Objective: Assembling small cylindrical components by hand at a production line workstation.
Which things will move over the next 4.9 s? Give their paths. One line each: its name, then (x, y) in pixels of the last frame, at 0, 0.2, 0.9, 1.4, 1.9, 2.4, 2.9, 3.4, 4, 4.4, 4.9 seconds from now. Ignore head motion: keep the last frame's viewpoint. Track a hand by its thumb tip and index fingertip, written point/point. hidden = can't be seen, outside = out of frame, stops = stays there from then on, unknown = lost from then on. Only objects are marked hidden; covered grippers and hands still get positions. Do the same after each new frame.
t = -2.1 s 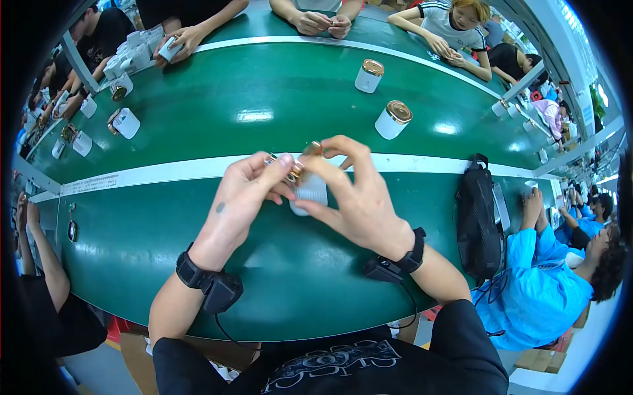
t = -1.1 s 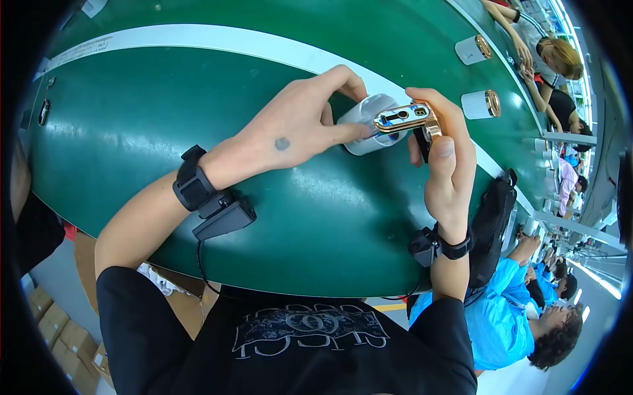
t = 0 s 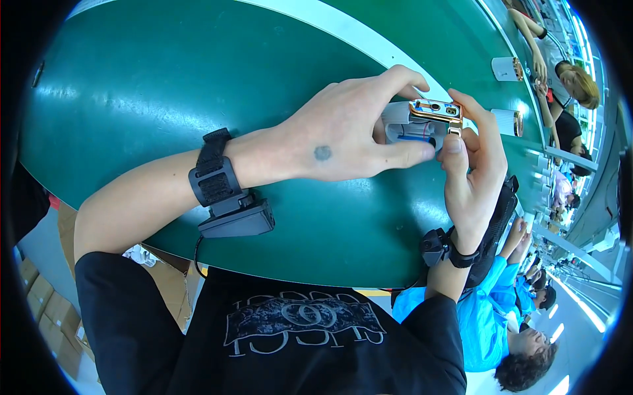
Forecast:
white ribbed cylindrical device with gold cap: (417, 123) (416, 126) (412, 141) (415, 126) (401, 142) (404, 158) (385, 145) (402, 120) (411, 100) (397, 82) (478, 81)
left hand: (416, 153)/(423, 95) (412, 156)/(420, 88) (389, 162)/(406, 101) (393, 153)/(399, 90) (373, 162)/(393, 117) (381, 175)/(400, 128) (372, 166)/(379, 121) (412, 143)/(392, 120) (389, 146)/(402, 63) (374, 124)/(411, 40) unknown
right hand: (439, 132)/(452, 99) (435, 135)/(451, 97) (417, 163)/(438, 103) (420, 144)/(433, 87) (409, 160)/(428, 100) (406, 184)/(436, 127) (377, 168)/(396, 112) (408, 163)/(420, 76) (473, 92)/(411, 62) (400, 76)/(402, 49) (464, 72)/(495, 81)

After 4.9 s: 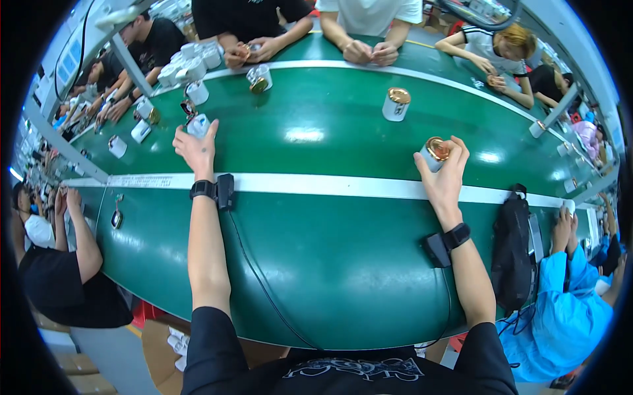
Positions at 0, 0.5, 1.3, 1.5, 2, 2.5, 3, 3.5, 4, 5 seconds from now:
white ribbed cylindrical device with gold cap: (435, 154) (436, 171) (436, 171) (436, 171) (436, 171) (436, 171) (436, 171) (436, 171) (436, 171) hidden
white ribbed cylindrical device with gold cap: (198, 126) (308, 191) (314, 238) (309, 241) (306, 244) (324, 239) (315, 242) (319, 251) (319, 247) (327, 247)
left hand: (208, 124)/(176, 130) (314, 209)/(299, 176) (355, 251)/(352, 227) (351, 244)/(351, 228) (338, 240)/(346, 233) (335, 238)/(344, 222) (347, 250)/(350, 227) (351, 267)/(349, 230) (351, 262)/(350, 221) (357, 261)/(355, 220)
right hand: (423, 156)/(445, 144) (376, 184)/(358, 188) (359, 241)/(349, 195) (358, 257)/(340, 204) (346, 259)/(330, 221) (356, 251)/(345, 216) (358, 250)/(341, 214) (359, 260)/(350, 227) (351, 252)/(351, 218) (357, 254)/(348, 226)

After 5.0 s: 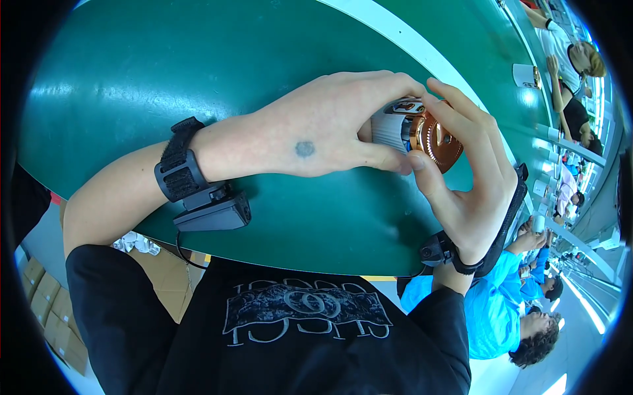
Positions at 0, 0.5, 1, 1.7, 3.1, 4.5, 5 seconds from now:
white ribbed cylindrical device with gold cap: (413, 132) (454, 112) (471, 14) (488, 29) (519, 65) stops
white ribbed cylindrical device with gold cap: hidden hidden hidden hidden (352, 22) (363, 88) (363, 85)
left hand: (403, 160)/(426, 99) (436, 101)/(411, 97) (465, 9)/outside unknown
right hand: (416, 152)/(427, 105) (435, 159)/(453, 56) (490, 25)/(446, 2) (454, 29)/(480, 24) (325, 61)/outside (461, 63)/(383, 41) (460, 86)/(403, 37)

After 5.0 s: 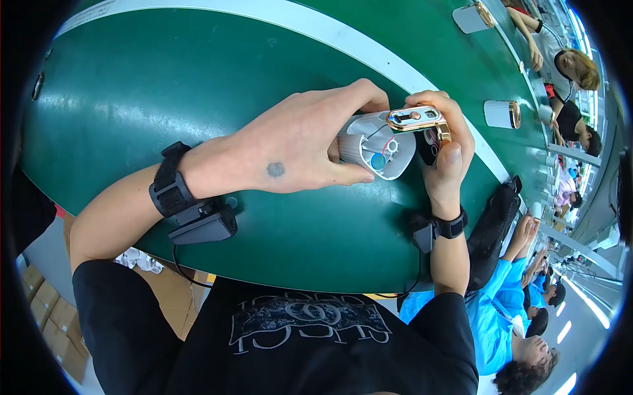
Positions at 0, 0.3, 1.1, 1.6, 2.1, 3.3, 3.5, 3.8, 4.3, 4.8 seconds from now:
white ribbed cylindrical device with gold cap: (384, 142) (388, 139) (387, 136) (388, 144) (385, 146) (392, 148) (391, 149) (390, 149) (392, 150) (394, 125)
left hand: (368, 177)/(374, 113) (374, 169)/(376, 112) (372, 160)/(385, 108) (369, 175)/(389, 108) (372, 171)/(398, 107) (367, 174)/(392, 117) (368, 174)/(393, 116) (367, 174)/(392, 115) (366, 176)/(390, 120) (402, 158)/(387, 111)
right hand: (452, 152)/(414, 96) (449, 144)/(414, 92) (414, 155)/(434, 102) (407, 166)/(436, 97) (393, 172)/(428, 95) (411, 187)/(442, 96) (395, 184)/(437, 96) (385, 192)/(431, 99) (381, 187)/(423, 107) (365, 165)/(409, 76)

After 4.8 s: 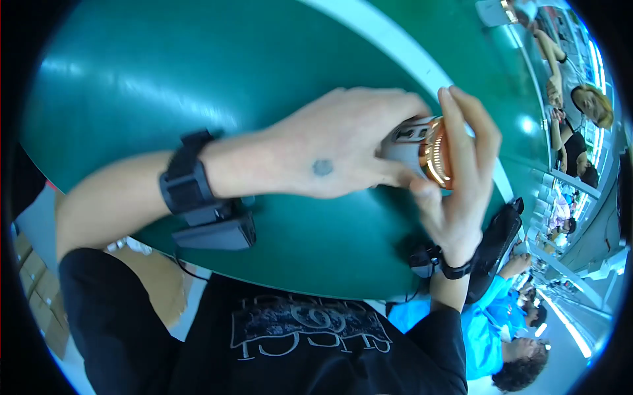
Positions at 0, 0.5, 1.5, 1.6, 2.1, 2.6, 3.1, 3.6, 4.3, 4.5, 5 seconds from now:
white ribbed cylindrical device with gold cap: (417, 148) (474, 127) (510, 106) (509, 105) (519, 146) stops
white ribbed cylindrical device with gold cap: hidden outside outside outside (436, 164) (421, 198) (424, 178) (431, 186) (429, 198) (423, 197) (405, 192)
left hand: (420, 179)/(411, 132) (442, 162)/(443, 80) outside outside (379, 149)/(395, 66) (373, 205)/(411, 130) (383, 195)/(424, 131) (404, 176)/(415, 140) (401, 179)/(412, 142) (383, 222)/(414, 163) (373, 216)/(412, 155)
right hand: (386, 181)/(438, 105) (486, 120)/(474, 71) (489, 93)/(522, 96) (489, 94)/(522, 99) (425, 136)/(437, 82) (472, 227)/(449, 133) (499, 193)/(453, 117) (490, 200)/(449, 125) (449, 189)/(450, 138) (458, 196)/(452, 145) (429, 209)/(453, 152)

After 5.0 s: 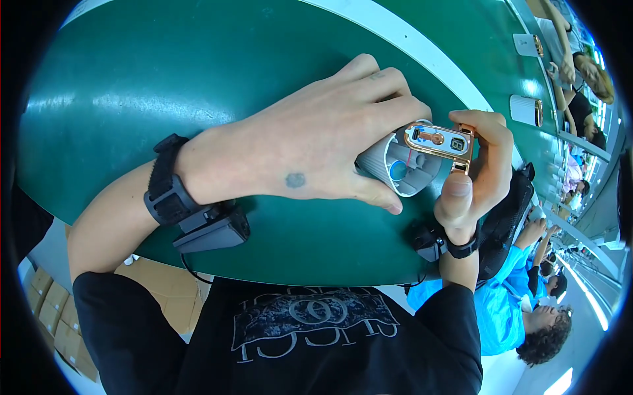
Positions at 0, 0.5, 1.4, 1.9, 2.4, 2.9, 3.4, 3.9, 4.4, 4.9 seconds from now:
white ribbed cylindrical device with gold cap: (410, 158) (406, 162) (399, 164) (422, 134) outside outside (520, 28) (519, 36) stops
white ribbed cylindrical device with gold cap: hidden hidden hidden hidden hidden hidden outside outside (317, 70) (340, 122)
left hand: (382, 192)/(415, 120) (392, 195)/(402, 126) (390, 194)/(385, 127) (424, 172)/(394, 118) outside unknown
right hand: (441, 176)/(460, 112) (409, 193)/(448, 119) (361, 192)/(422, 111) (368, 219)/(438, 76) outside outside (475, 37)/(525, 43) (419, 102)/(454, 65) (363, 95)/(387, 6) (420, 186)/(371, 54)

